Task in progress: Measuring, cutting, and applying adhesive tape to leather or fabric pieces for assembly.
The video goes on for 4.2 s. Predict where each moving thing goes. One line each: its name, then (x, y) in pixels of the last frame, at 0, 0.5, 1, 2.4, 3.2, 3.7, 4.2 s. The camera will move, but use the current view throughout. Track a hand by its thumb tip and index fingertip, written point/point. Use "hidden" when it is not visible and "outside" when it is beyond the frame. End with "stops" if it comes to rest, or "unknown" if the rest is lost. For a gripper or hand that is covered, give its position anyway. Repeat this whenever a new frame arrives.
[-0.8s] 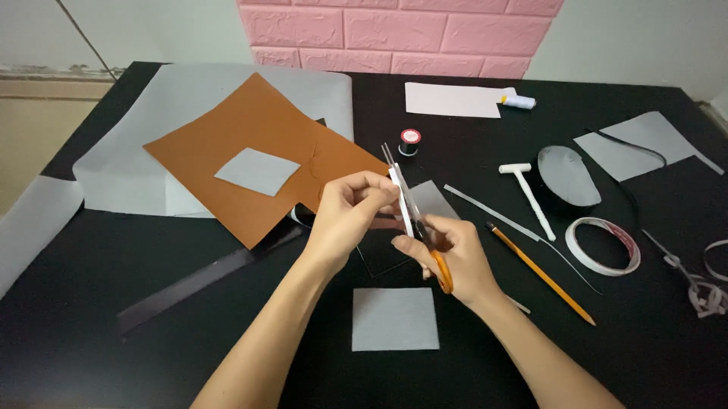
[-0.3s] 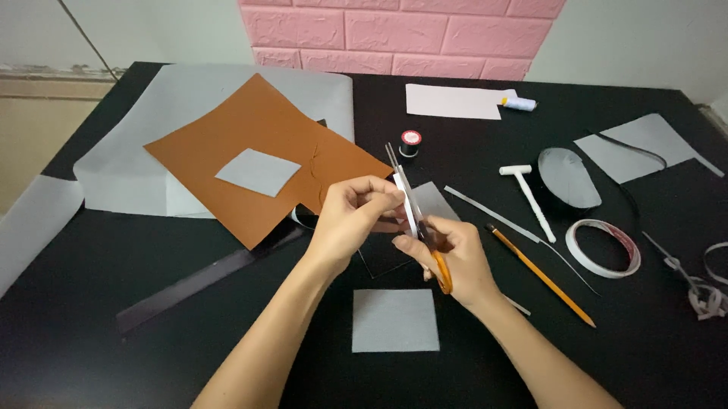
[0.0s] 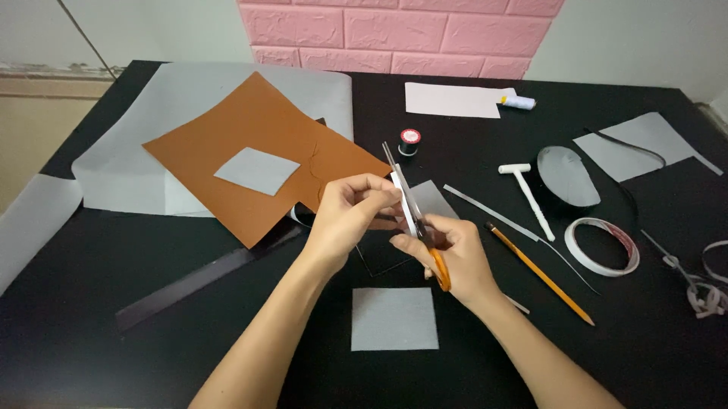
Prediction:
orange-handled scissors: (419, 224) (419, 226) (426, 213) (414, 223) (410, 223) (426, 221) (498, 197)
short white tape strip: (404, 203) (404, 203) (367, 171) (363, 126) (372, 147) (379, 165) (393, 163)
short white tape strip: hidden hidden (415, 185) (402, 193) (399, 198) (410, 201) (415, 205)
left hand: (403, 193)/(404, 197) (403, 195)/(403, 197) (351, 169)/(356, 167) (386, 193)/(365, 135) (366, 192)/(370, 150) (378, 219)/(369, 162) (394, 233)/(385, 170)
right hand: (385, 234)/(408, 253) (389, 238)/(401, 245) (401, 235)/(426, 219) (441, 242)/(427, 207) (434, 242)/(424, 211) (451, 245)/(440, 208) (481, 225)/(521, 189)

